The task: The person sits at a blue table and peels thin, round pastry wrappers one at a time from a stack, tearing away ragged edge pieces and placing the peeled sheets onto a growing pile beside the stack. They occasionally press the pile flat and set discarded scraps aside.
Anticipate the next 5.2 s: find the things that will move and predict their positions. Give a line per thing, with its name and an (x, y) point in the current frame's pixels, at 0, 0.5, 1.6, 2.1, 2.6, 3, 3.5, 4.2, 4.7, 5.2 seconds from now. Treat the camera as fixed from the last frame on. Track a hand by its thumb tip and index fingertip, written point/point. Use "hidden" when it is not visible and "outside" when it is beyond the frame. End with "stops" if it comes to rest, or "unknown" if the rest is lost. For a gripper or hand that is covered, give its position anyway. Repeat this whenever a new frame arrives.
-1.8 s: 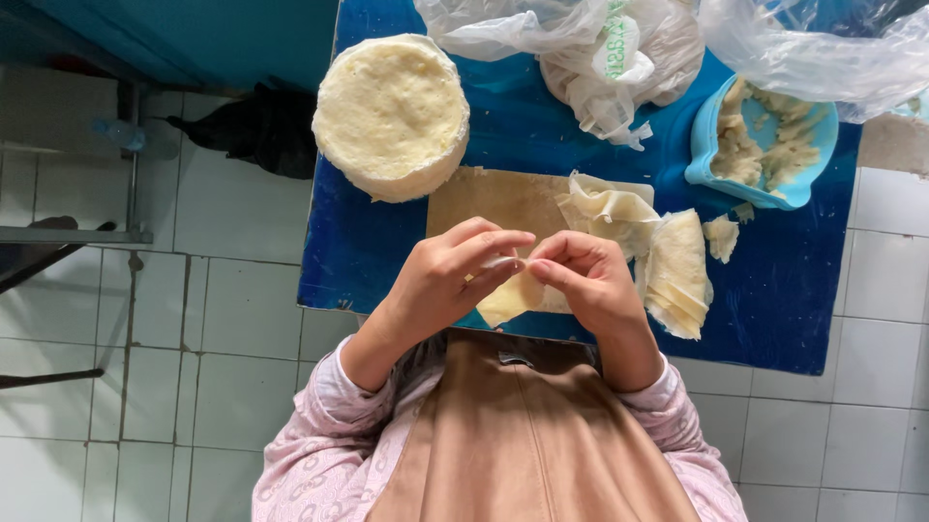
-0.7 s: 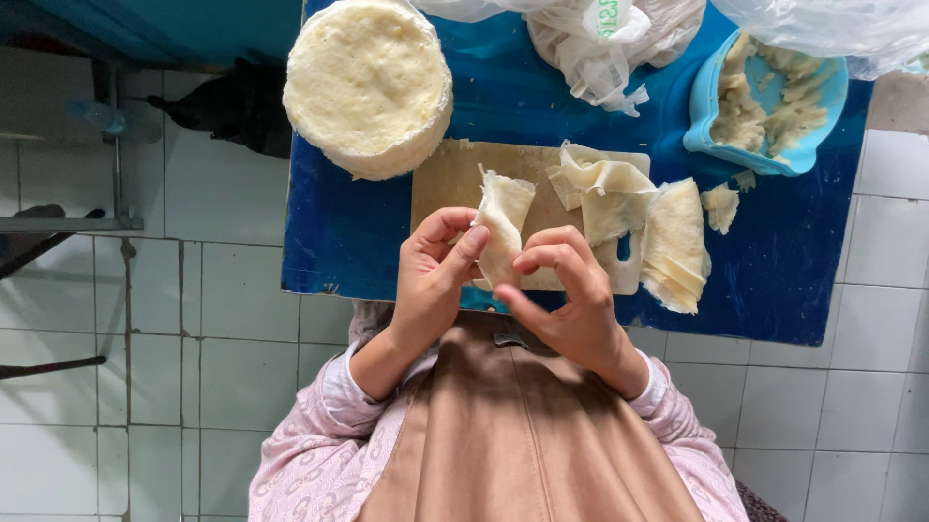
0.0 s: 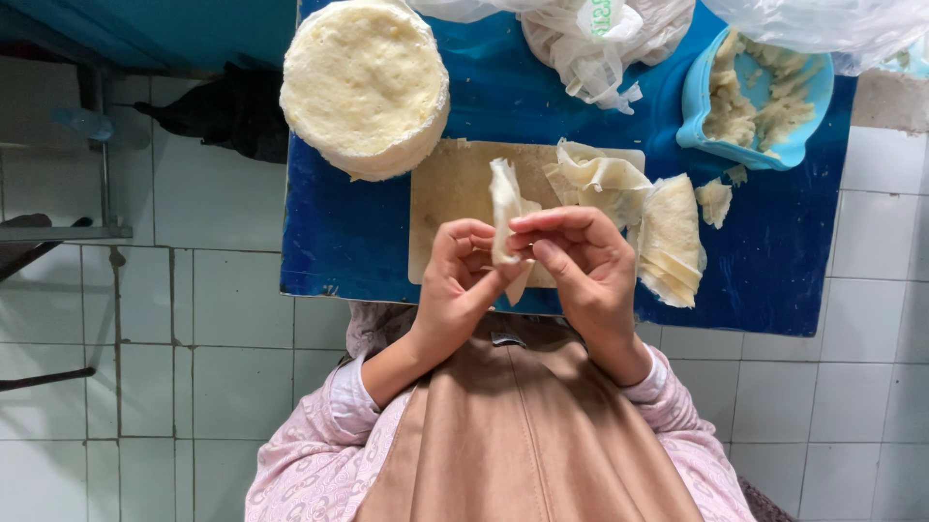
thin round pastry wrapper: (508, 225) (501, 215) (497, 198) (537, 219) (561, 226) (558, 251) (544, 240) (424, 179) (477, 251) (321, 88)
thin round pastry wrapper: hidden hidden hidden hidden (517, 178) (530, 189) (557, 204) (765, 215) (487, 202) (487, 202)
left hand: (512, 271)/(498, 234) (491, 255)/(505, 250) (505, 257)/(512, 249) (512, 255)/(513, 257) (504, 247)/(508, 242) (526, 234)/(520, 215) (503, 230)/(491, 225) (417, 186)/(404, 174) (441, 204)/(460, 176) (304, 53)/(301, 53)
right hand: (543, 246)/(543, 225) (515, 257)/(518, 237) (517, 249)/(522, 236) (566, 232)/(558, 230) (586, 225)/(581, 221) (573, 240)/(569, 231) (589, 217)/(579, 211) (818, 211)/(811, 199) (531, 163)/(528, 149) (388, 30)/(392, 36)

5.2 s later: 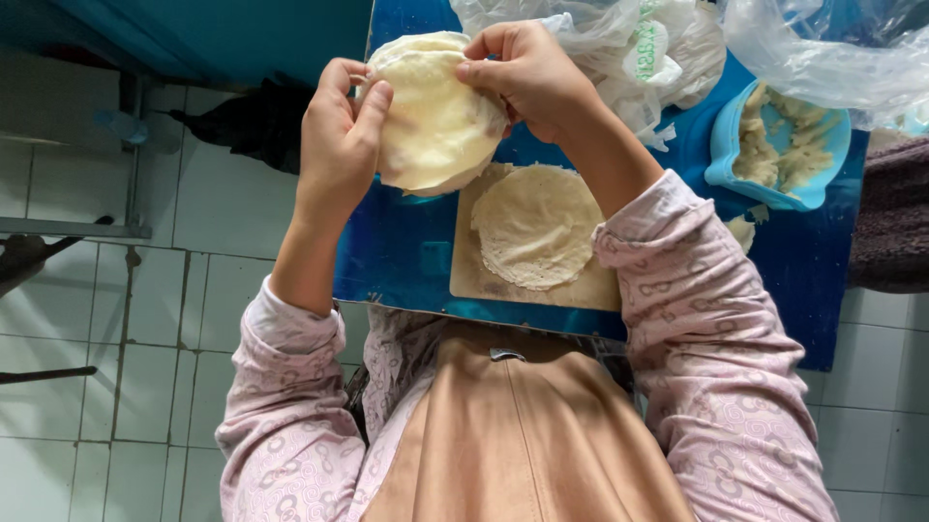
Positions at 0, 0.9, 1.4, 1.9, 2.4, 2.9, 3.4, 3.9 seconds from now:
thin round pastry wrapper: (433, 113) (417, 92) (439, 75) (439, 75) (439, 75) hidden hidden hidden
thin round pastry wrapper: (536, 225) (536, 225) (535, 214) (505, 253) (449, 140) (418, 97) (425, 94) (425, 94)
left hand: (385, 82)/(380, 81) (357, 68)/(350, 63) (437, 251)/(447, 269) (487, 263)/(498, 242) (399, 113)/(410, 112) (372, 75)/(350, 44) (397, 508)/(381, 504) outside/(389, 506)
right hand: (457, 68)/(457, 73) (479, 55)/(486, 43) (512, 285)/(513, 275) (538, 249)/(552, 215) (514, 125)/(513, 99) (464, 71)/(463, 34) (464, 167)/(439, 141) (520, 242)/(505, 193)

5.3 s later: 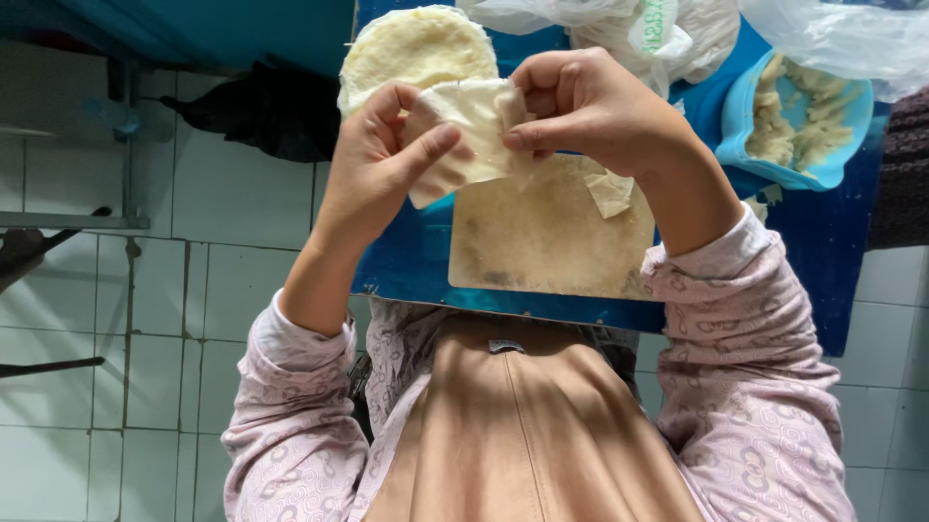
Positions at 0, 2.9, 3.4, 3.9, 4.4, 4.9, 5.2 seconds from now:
thin round pastry wrapper: (467, 133) (428, 74) (428, 74) (428, 74) (428, 74) (428, 74) hidden
thin round pastry wrapper: hidden (540, 219) (565, 239) (598, 220) (523, 200) (454, 145) (442, 99)
right hand: (512, 131)/(501, 108) (541, 275)/(541, 253) (639, 238)/(607, 210) (614, 255)/(613, 218) (557, 183)/(546, 171) (505, 103)/(507, 97) (508, 33)/(511, 31)

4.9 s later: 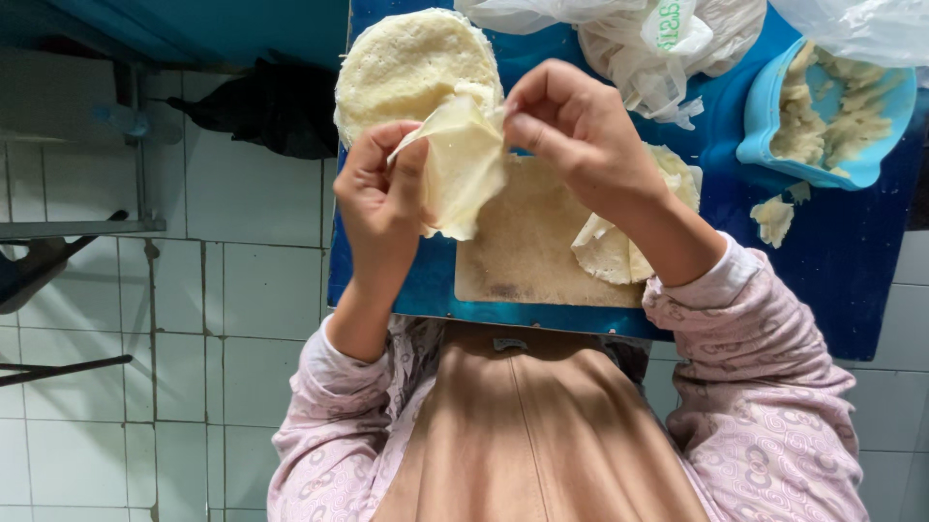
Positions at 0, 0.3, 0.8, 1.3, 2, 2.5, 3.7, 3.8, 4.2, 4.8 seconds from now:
thin round pastry wrapper: (457, 162) (443, 115) (423, 95) (414, 101) (414, 101) (414, 101) hidden hidden hidden hidden
thin round pastry wrapper: (610, 249) (610, 249) (610, 249) (610, 249) (636, 218) (538, 219) (424, 107) (423, 104) (433, 102) (421, 99)
thin round pastry wrapper: hidden hidden hidden hidden (699, 213) (691, 192) (693, 182) (693, 182) (693, 182) (709, 183)
thin round pastry wrapper: (672, 174) (672, 174) (672, 174) (687, 193) (703, 213) (693, 192) (693, 182) (693, 182) (693, 182) (709, 183)
left hand: (419, 146)/(421, 137) (386, 92)/(379, 97) (360, 57)/(349, 59) (326, 71)/(294, 50) (601, 207)/(586, 202) (535, 186)/(533, 178) (365, 68)/(339, 37) (365, 77)/(339, 39) (426, 136)/(394, 67) (553, 249)/(557, 217)
right hand: (510, 119)/(511, 112) (511, 44)/(513, 40) (464, 31)/(464, 22) (599, 202)/(614, 190) (730, 226)/(742, 216) (698, 203)/(724, 172) unknown

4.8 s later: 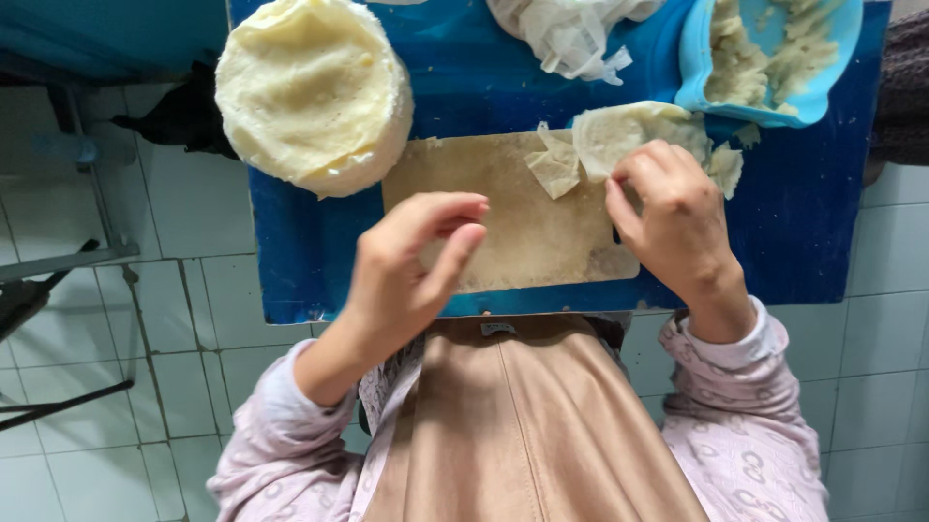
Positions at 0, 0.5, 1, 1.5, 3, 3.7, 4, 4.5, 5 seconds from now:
thin round pastry wrapper: (631, 138) (544, 197) (523, 190) (529, 191) (362, 235) (352, 263) (249, 120) (296, 85) (307, 85)
thin round pastry wrapper: (631, 138) (547, 197) (530, 190) (535, 191) (584, 187) (508, 183) (508, 183) (508, 183) (518, 167)
left hand: (473, 232)/(471, 198) (524, 245)/(524, 215) (485, 233)/(494, 230) (487, 232)/(490, 225) (360, 223)/(374, 207) (351, 294)/(359, 265) (182, 133)/(176, 119) (269, 153)/(267, 142) (336, 239)/(328, 215)
right hand: (611, 184)/(620, 181) (544, 210)/(541, 210) (515, 254)/(521, 233) (523, 263)/(524, 250) (631, 136)/(641, 133) (382, 285)/(319, 215) unknown

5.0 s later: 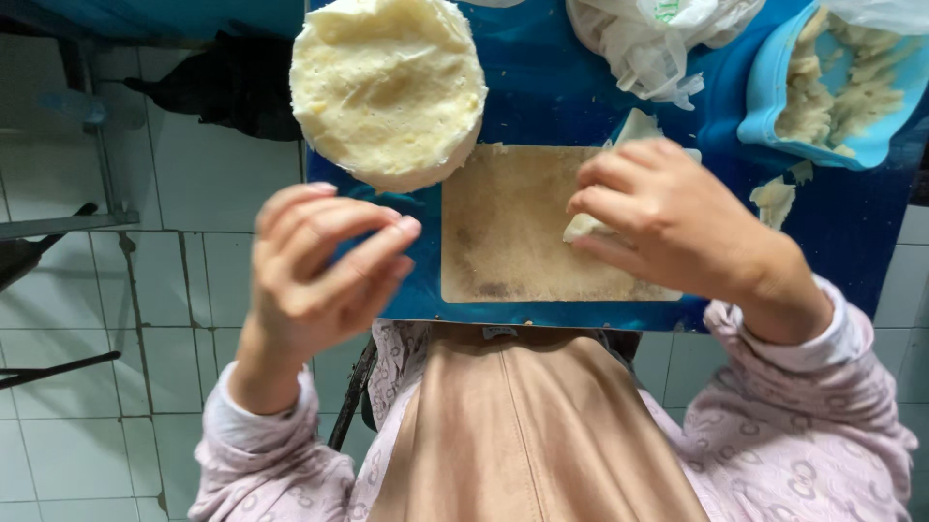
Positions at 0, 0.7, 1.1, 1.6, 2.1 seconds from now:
thin round pastry wrapper: (610, 196) (546, 235) (491, 221) (440, 207) (346, 114)
left hand: (410, 247)/(413, 224) (515, 209)/(524, 190) (483, 223)/(476, 174) (390, 194)/(407, 176) (303, 68)/(294, 59)
right hand: (579, 234)/(577, 207) (556, 231)/(548, 212) (517, 196)/(507, 197) (472, 145)/(461, 148) (390, 19)/(410, 37)

